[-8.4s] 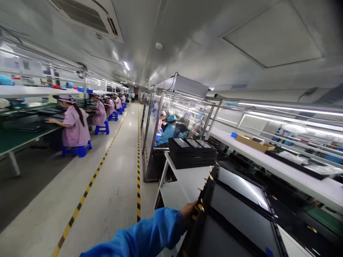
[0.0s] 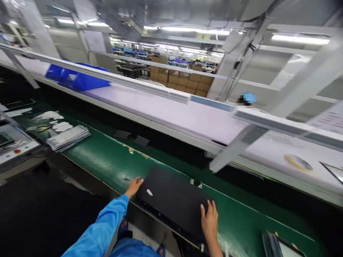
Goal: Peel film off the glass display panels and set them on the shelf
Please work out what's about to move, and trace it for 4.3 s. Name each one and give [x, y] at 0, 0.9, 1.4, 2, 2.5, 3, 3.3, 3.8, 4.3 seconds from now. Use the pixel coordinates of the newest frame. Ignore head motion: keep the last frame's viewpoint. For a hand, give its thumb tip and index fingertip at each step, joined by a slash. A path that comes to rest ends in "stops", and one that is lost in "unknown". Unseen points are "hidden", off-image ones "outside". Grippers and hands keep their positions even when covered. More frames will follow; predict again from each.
gray display panel: [122, 134] [124, 131] [127, 132] [120, 130] [142, 201] [156, 245] [146, 236] [177, 227] [204, 222]
gray display panel: [141, 141] [144, 138] [146, 136] [141, 135] hidden hidden hidden hidden hidden
left hand: [141, 180]/[141, 178] [125, 137]/[120, 135] [127, 137]/[122, 136] [123, 131]/[125, 132] [147, 181]/[146, 179] [160, 204]/[156, 187] [150, 215]/[152, 210] [176, 213]/[173, 205] [194, 204]/[194, 201]
right hand: [203, 206]/[208, 201] [151, 149]/[149, 144] [152, 145]/[151, 142] [152, 140]/[154, 139] [162, 199]/[158, 196] [166, 242]/[169, 226] [158, 237]/[165, 219] [196, 237]/[196, 226] [212, 230]/[213, 227]

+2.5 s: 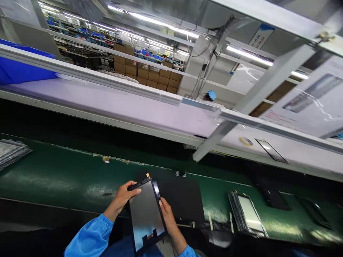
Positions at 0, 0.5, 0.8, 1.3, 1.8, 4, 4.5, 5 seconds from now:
gray display panel: [146, 214] [169, 247] [157, 244] [179, 220] [194, 205] [191, 204] stops
glass touch panel: [250, 213] [250, 213] [250, 213] [250, 213] [250, 213] [250, 213] [252, 218] [271, 220]
left hand: [141, 190]/[138, 187] [159, 207]/[150, 191] [151, 221]/[150, 216] [173, 208]/[168, 201] [185, 193]/[183, 191] [184, 228]/[178, 222] [190, 227]/[186, 225] unknown
right hand: [160, 201]/[154, 200] [173, 239]/[170, 223] [164, 238]/[165, 218] [193, 221]/[190, 211] [201, 208]/[199, 205] [244, 227]/[243, 218] [250, 230]/[249, 223] [277, 230]/[271, 227]

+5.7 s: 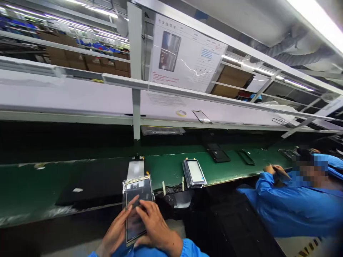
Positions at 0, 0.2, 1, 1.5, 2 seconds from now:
glass touch panel: [139, 208] [129, 229] [129, 254] [169, 238] [198, 212]
left hand: [130, 206]/[137, 197] [119, 224]/[130, 211] outside/[133, 241] outside/[162, 218] [192, 210]/[192, 206]
right hand: [135, 242]/[138, 206] outside/[121, 236] unknown

